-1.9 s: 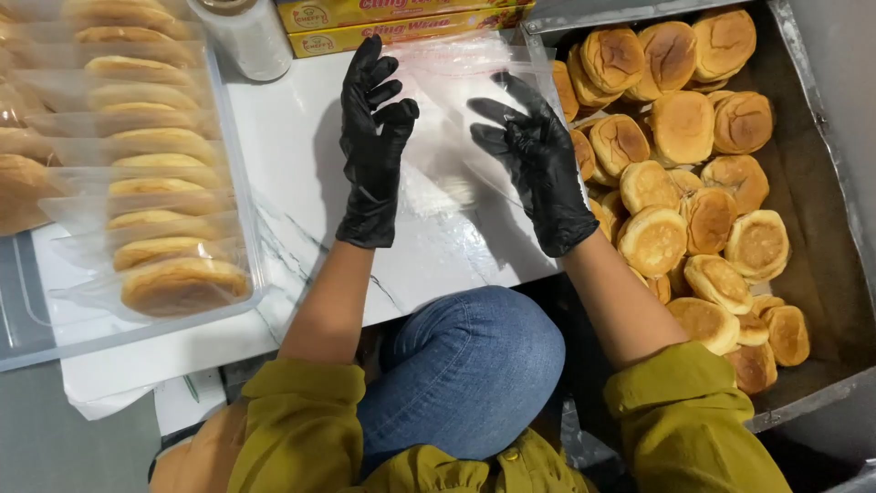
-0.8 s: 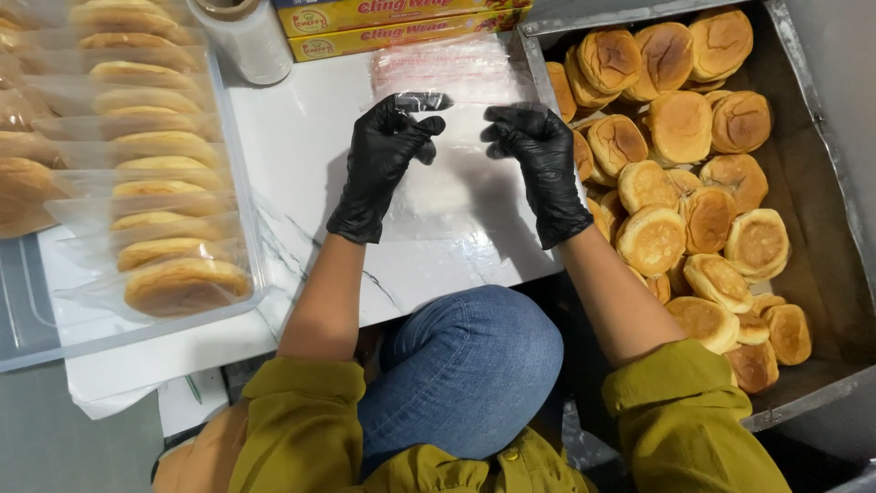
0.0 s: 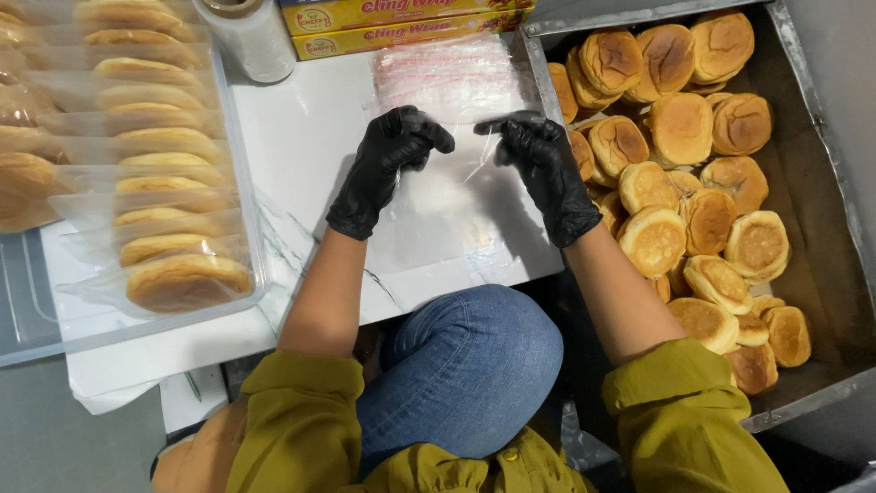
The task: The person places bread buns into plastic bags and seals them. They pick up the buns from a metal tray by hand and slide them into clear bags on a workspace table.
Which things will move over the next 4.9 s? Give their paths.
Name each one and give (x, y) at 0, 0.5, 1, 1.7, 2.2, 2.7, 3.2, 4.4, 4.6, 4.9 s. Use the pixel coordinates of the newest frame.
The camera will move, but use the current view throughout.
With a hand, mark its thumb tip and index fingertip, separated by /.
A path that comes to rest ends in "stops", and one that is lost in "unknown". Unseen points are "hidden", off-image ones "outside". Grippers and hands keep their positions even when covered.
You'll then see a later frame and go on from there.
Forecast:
clear plastic zip bag: (458, 185) (454, 175) (463, 162) (458, 165) (466, 154) (463, 176) (458, 181) stops
left hand: (445, 134)/(431, 125) (430, 127)/(420, 121) (435, 124)/(429, 111) (444, 129)/(440, 123) (438, 128)/(436, 128) (445, 131)/(446, 104) (431, 137)/(433, 130) (425, 126)/(420, 128) stops
right hand: (499, 121)/(499, 121) (494, 135)/(485, 128) (494, 123)/(500, 120) (512, 100)/(505, 130) (537, 83)/(530, 112) (523, 105)/(520, 131) (505, 108)/(500, 126) (506, 96)/(502, 125) (507, 106)/(504, 124) (513, 108)/(507, 123)

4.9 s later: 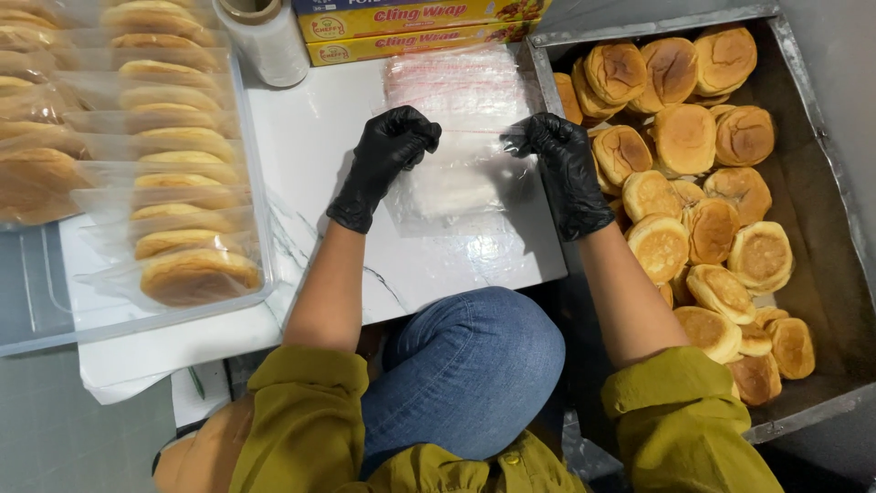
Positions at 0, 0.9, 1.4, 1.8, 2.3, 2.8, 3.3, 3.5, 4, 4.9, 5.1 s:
clear plastic zip bag: (463, 178) (472, 175) (471, 183) (473, 190) (474, 187) (475, 189) (480, 185) (480, 184) (496, 179) (608, 254) (611, 258)
golden bread bun: (658, 249) (658, 249) (658, 249) (655, 248) (702, 193) (661, 202) (707, 187) (691, 192) (748, 197) (822, 195) (809, 190)
left hand: (433, 127)/(431, 135) (433, 138)/(436, 135) (423, 147)/(436, 143) (436, 145)/(445, 142) (439, 144)/(447, 141) (439, 145)/(448, 140) (444, 146)/(454, 139) (445, 145)/(456, 139) (456, 130)/(462, 129) (623, 177)/(629, 178) (607, 184)/(616, 185)
right hand: (520, 112)/(514, 127) (524, 109)/(523, 114) (676, 110)/(669, 104) (644, 236)/(669, 200) (685, 200)/(715, 181) (672, 209)/(696, 202) (693, 194)/(750, 168) (679, 199)/(738, 164) (754, 197)/(755, 194) (792, 202)/(839, 187) (773, 198)/(836, 185)

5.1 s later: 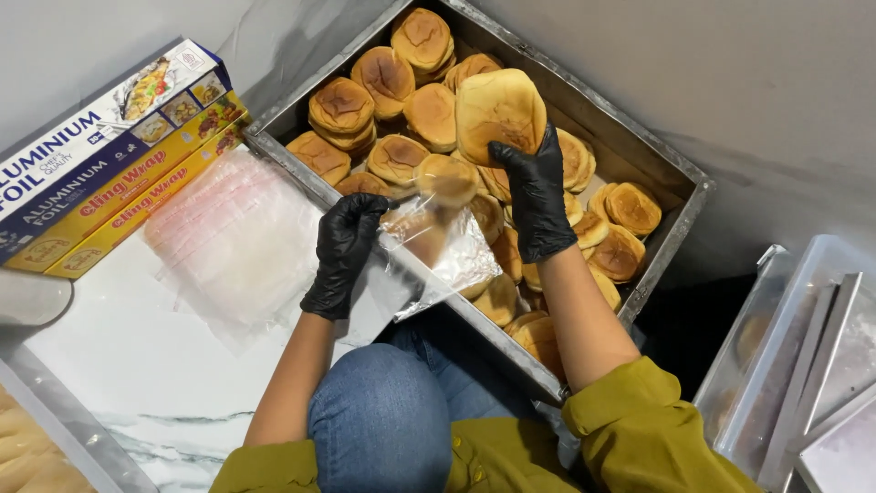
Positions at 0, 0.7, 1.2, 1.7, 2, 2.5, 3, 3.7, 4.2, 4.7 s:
clear plastic zip bag: (427, 257) (400, 253) (300, 277) (284, 288) (287, 285) (285, 270) (279, 283) (249, 276) (231, 235) (228, 228)
golden bread bun: (500, 118) (468, 143) (366, 168) (192, 177) (177, 207) (201, 227) (219, 259) (219, 253) (201, 211) (213, 217)
left hand: (376, 205)/(385, 202) (351, 209)/(360, 204) (238, 232)/(252, 230) (233, 240)/(246, 245) (245, 240)/(256, 251) (221, 235)/(225, 245) (226, 234)/(227, 250) (136, 246)/(171, 220) (213, 243)/(203, 220) (213, 246)/(199, 220)
right hand: (483, 140)/(519, 99) (491, 128)/(486, 127) (390, 165)/(394, 135) (257, 156)/(250, 131) (244, 175)/(234, 154) (245, 225)/(228, 182) (223, 235)/(215, 217) (237, 242)/(222, 207) (210, 202)/(205, 164) (252, 183)/(231, 157)

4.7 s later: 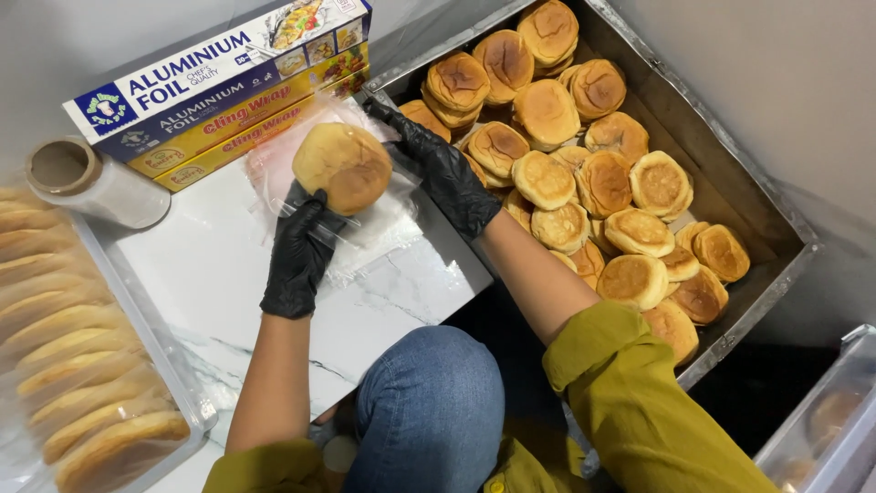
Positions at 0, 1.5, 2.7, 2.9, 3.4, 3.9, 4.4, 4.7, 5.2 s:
clear plastic zip bag: (345, 181) (367, 193) (372, 195) (371, 195) (370, 194) (365, 193) (367, 198) (369, 191) (377, 173)
golden bread bun: (342, 167) (362, 183) (363, 188) (362, 190) (360, 193) (354, 193) (352, 195) (356, 182) (365, 164)
left hand: (322, 194)/(313, 166) (324, 202)/(333, 192) (343, 208)/(343, 190) (346, 201)/(342, 178) (345, 200)/(340, 176) (345, 192)/(331, 162) (353, 184)/(328, 151) (362, 189)/(340, 159) (378, 211)/(349, 172)
right hand: (388, 142)/(373, 111) (402, 160)/(387, 134) (386, 143)/(386, 150) (386, 142)/(387, 151) (388, 141)/(381, 146) (383, 142)/(379, 133) (351, 183)/(355, 150) (379, 181)/(379, 161) (390, 169)/(385, 156)

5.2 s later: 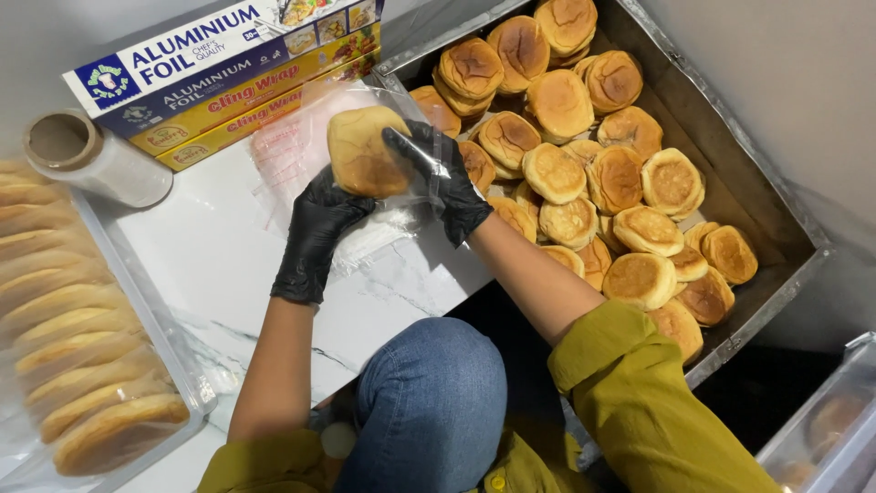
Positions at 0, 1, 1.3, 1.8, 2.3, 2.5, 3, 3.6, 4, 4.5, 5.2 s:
clear plastic zip bag: (383, 162) (367, 168) (371, 170) (367, 173) (363, 169) (360, 167) (361, 160) (345, 153) (322, 137) (302, 127) (363, 152)
golden bread bun: (371, 152) (353, 163) (357, 166) (351, 171) (347, 170) (344, 167) (345, 163) (331, 157) (303, 150) (304, 153) (382, 154)
left hand: (383, 201)/(354, 160) (353, 175)/(337, 151) (359, 181)/(342, 156) (355, 177)/(345, 160) (346, 174)/(338, 158) (338, 168)/(330, 150) (360, 191)/(337, 147) (346, 181)/(322, 146) (305, 159)/(291, 139) (314, 172)/(299, 147) (335, 170)/(313, 132)
right hand: (396, 158)/(391, 144) (423, 117)/(396, 120) (378, 147)/(382, 110) (381, 138)/(373, 123) (381, 138)/(382, 123) (391, 129)/(391, 122) (389, 132)/(381, 119) (395, 118)/(385, 103) (383, 138)/(393, 123) (360, 145)/(371, 137) (409, 114)/(409, 112)

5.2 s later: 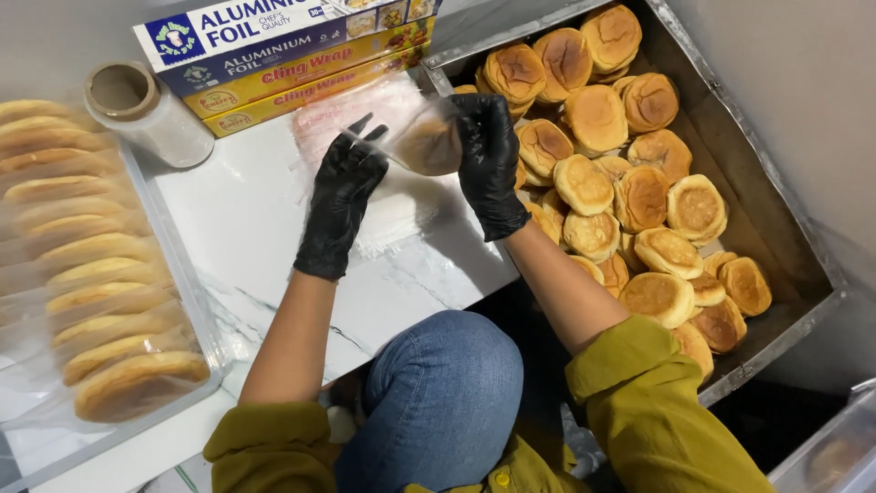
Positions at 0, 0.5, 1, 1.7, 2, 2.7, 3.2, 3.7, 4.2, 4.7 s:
clear plastic zip bag: (411, 141) (406, 155) (385, 160) (381, 172) (378, 175) (423, 122) (429, 118) (391, 139) (369, 128) (363, 124)
golden bread bun: (428, 145) (404, 163) (375, 164) (381, 177) (383, 190) (424, 146) (428, 142) (403, 167) (379, 149) (374, 144)
left hand: (380, 156)/(363, 117) (361, 142)/(361, 129) (368, 148)/(363, 139) (331, 133)/(357, 130) (318, 136)/(329, 142) (367, 168)/(364, 167) (381, 178)/(373, 162) (405, 183)/(395, 160) (375, 162)/(358, 143) (373, 161)/(352, 142)
right hand: (463, 109)/(463, 107) (452, 110)/(449, 113) (394, 143)/(404, 133) (406, 130)/(413, 127) (413, 138)/(415, 141) (471, 108)/(467, 108) (472, 104)/(474, 106) (440, 116)/(443, 118) (424, 136)/(433, 128) (412, 169)/(418, 140)

